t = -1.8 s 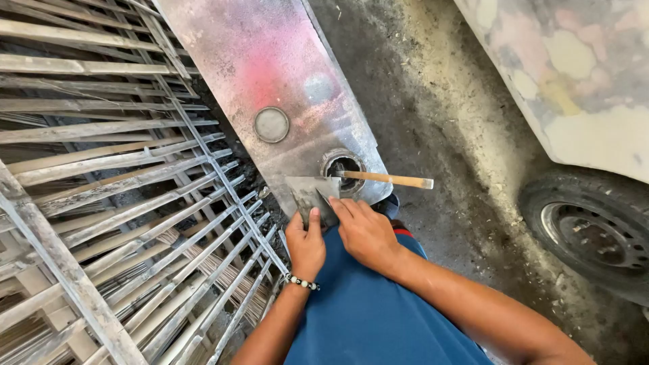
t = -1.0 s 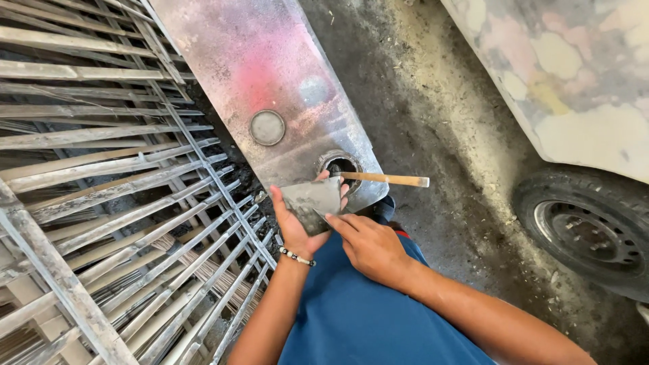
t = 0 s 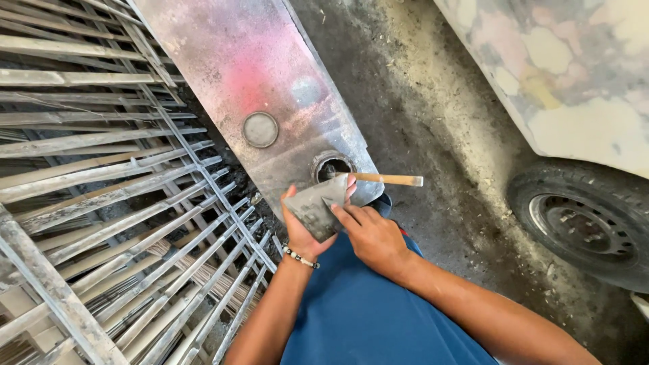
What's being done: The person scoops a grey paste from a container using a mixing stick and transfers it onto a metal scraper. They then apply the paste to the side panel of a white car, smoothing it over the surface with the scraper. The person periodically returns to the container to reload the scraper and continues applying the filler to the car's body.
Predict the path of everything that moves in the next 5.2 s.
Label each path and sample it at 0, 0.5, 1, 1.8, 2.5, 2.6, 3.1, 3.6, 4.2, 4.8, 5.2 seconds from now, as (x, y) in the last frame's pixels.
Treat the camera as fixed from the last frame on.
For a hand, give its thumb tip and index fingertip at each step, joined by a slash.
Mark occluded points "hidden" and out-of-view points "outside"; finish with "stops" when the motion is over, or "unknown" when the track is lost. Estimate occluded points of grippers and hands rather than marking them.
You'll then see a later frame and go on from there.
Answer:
stained triangular metal scraper: (312, 208) (317, 215) (312, 212) (320, 216) (321, 216) (322, 215) (327, 221) (307, 227) (309, 239) (318, 212) (313, 208)
grey triangular metal scraper: hidden hidden hidden hidden hidden hidden hidden (348, 193) (350, 199) (350, 221) (358, 232)
left hand: (291, 186)/(343, 176) (299, 196)/(336, 185) (293, 195)/(335, 177) (304, 199)/(338, 183) (313, 198)/(336, 177) (313, 201)/(336, 178) (322, 210)/(339, 183) (295, 208)/(317, 198) (318, 219)/(330, 230) (325, 199)/(335, 205) (321, 195)/(331, 202)
right hand: (349, 229)/(334, 205) (347, 217)/(337, 192) (351, 228)/(335, 205) (351, 215)/(337, 191) (344, 220)/(328, 193) (343, 221)/(327, 193) (346, 202)/(337, 180) (351, 185)/(354, 176) (358, 184)/(356, 184) (351, 207)/(339, 218) (359, 215)/(353, 226)

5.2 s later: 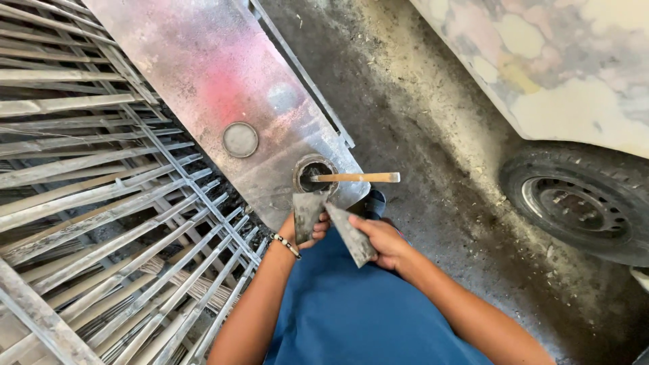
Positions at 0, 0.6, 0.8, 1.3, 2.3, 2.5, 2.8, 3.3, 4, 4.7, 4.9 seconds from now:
stained triangular metal scraper: (306, 213) (313, 220) (309, 221) (308, 219) (310, 225) (313, 222) (307, 230) (319, 241) (321, 241) (325, 240) (328, 244)
grey triangular metal scraper: (352, 235) (353, 218) (353, 227) (352, 225) (337, 211) (335, 212) (357, 201) (359, 219) stops
left hand: (314, 199)/(324, 206) (313, 201)/(318, 209) (312, 199)/(317, 203) (307, 196)/(310, 199) (301, 192)/(299, 195) (302, 188)/(300, 193) (298, 198)/(296, 201) (311, 212)/(309, 214) (313, 212)/(311, 214) (315, 212)/(314, 207) (318, 216)/(317, 205)
right hand: (353, 218)/(347, 229) (361, 206)/(353, 206) (357, 213)/(351, 219) (359, 210)/(356, 204) (345, 215)/(347, 211) (343, 218)/(344, 212) (361, 201)/(367, 195) (367, 208)/(369, 204) (370, 204)/(370, 202) (364, 203)/(367, 199) (367, 201)/(369, 196)

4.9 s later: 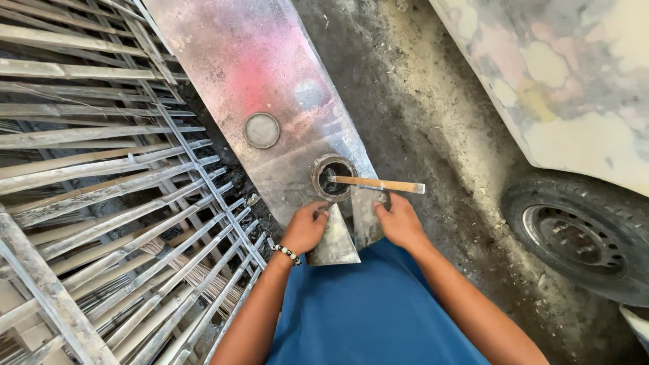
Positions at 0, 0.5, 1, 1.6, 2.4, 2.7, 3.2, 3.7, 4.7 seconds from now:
stained triangular metal scraper: (334, 242) (297, 214) (306, 199) (312, 215) (310, 208) (310, 206) (290, 210) (287, 209) (345, 227)
grey triangular metal scraper: (367, 215) (354, 213) (357, 211) (339, 219) (364, 211) (364, 208) (375, 238) (474, 234) (384, 254)
wooden mixing stick: (377, 184) (377, 184) (377, 184) (377, 184) (377, 184) (377, 184) (377, 184) (377, 184) (361, 202)
left hand: (326, 213)/(326, 202) (283, 194)/(289, 192) (290, 194)/(290, 183) (316, 202)/(306, 207) (381, 261)/(358, 189) (303, 204)/(309, 186) (269, 202)/(276, 201) (268, 209)/(271, 200) (340, 232)/(332, 231)
right hand: (376, 202)/(379, 197) (364, 209)/(371, 210) (373, 214)/(370, 209) (354, 222)/(346, 215) (368, 217)/(361, 222) (389, 222)/(387, 214) (400, 242)/(393, 230) (458, 191)/(442, 194) (368, 203)/(360, 192)

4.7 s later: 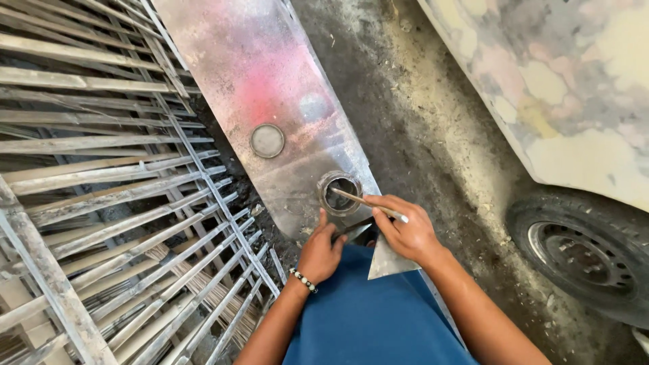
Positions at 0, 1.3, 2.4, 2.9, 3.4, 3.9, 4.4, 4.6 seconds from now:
grey triangular metal scraper: (389, 259) (390, 255) (381, 244) (377, 256) (379, 248) (399, 248) (382, 242) (384, 246)
wooden mixing stick: (369, 204) (368, 209) (365, 201) (348, 215) (348, 204) (357, 204) (341, 193) (340, 198)
left hand: (345, 239)/(337, 237) (340, 239)/(333, 237) (340, 241)/(332, 243) (342, 241)/(336, 237) (342, 240)/(335, 240) (340, 238)/(332, 239) (332, 235)/(324, 235) (335, 233)/(327, 235)
right hand: (373, 208)/(366, 197) (370, 207)/(369, 207) (367, 205)/(372, 198) (349, 220)/(362, 216) (358, 207)/(371, 207) (368, 215)/(374, 210) (357, 198)/(360, 188) (356, 204)/(359, 195)

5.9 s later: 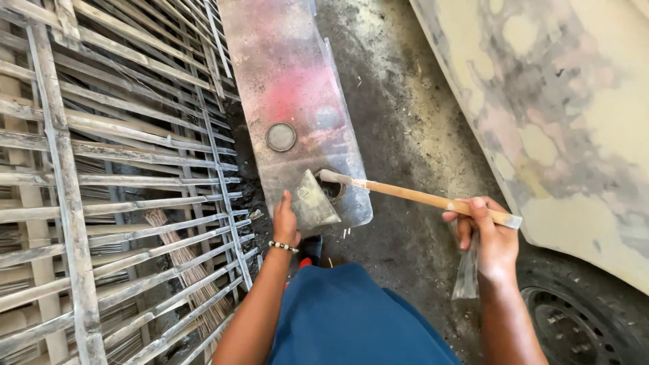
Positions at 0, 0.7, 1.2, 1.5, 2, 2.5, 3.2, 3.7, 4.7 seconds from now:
stained triangular metal scraper: (312, 204) (319, 193) (317, 200) (312, 196) (317, 200) (318, 200) (393, 259) outside outside
grey triangular metal scraper: (467, 272) (444, 298) (450, 326) (453, 324) (459, 315) (377, 264) outside outside (613, 312)
wooden mixing stick: (418, 198) (397, 225) (398, 243) (404, 238) (423, 225) (376, 215) hidden hidden hidden
left hand: (284, 192)/(296, 193) (290, 183)/(304, 182) (290, 188)/(302, 185) (287, 185)/(298, 182) (295, 182)/(302, 183) (294, 180)/(305, 182) (382, 225)/(401, 234) (535, 332)/(550, 352) outside
right hand: (477, 199)/(457, 206) (436, 242)/(428, 234) (432, 270)/(427, 258) (439, 267)/(437, 253) (462, 249)/(462, 235) (374, 218)/(381, 206) outside outside (637, 322)/(634, 316)

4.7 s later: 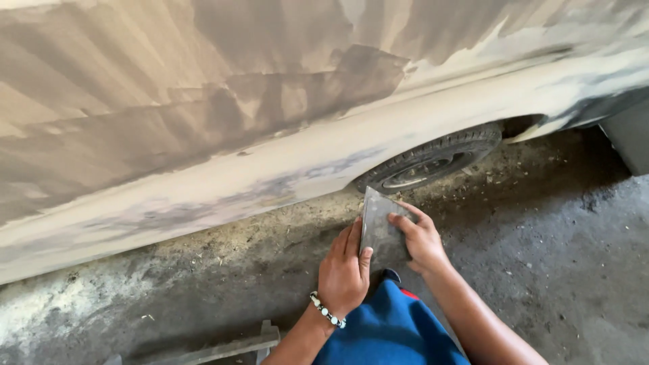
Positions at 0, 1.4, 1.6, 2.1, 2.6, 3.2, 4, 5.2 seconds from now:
stained triangular metal scraper: (360, 235) (340, 214) (339, 211) (328, 203) (332, 187) (331, 180) (333, 198) (321, 205)
grey triangular metal scraper: (384, 225) (407, 179) (395, 189) (404, 223) (388, 187) (345, 198) (418, 82) (428, 84)
left hand: (368, 246)/(358, 219) (314, 228)/(326, 214) (312, 222)/(325, 208) (296, 214)/(309, 197) (310, 197)/(321, 190) (324, 200)/(338, 184) (306, 201)/(322, 193) (293, 206)/(306, 199)
right hand: (392, 216)/(389, 205) (429, 180)/(427, 163) (411, 202)/(409, 185) (411, 229)/(403, 211) (401, 195)/(395, 175) (360, 216)/(348, 187) (420, 99)/(411, 76) (416, 98)/(413, 82)

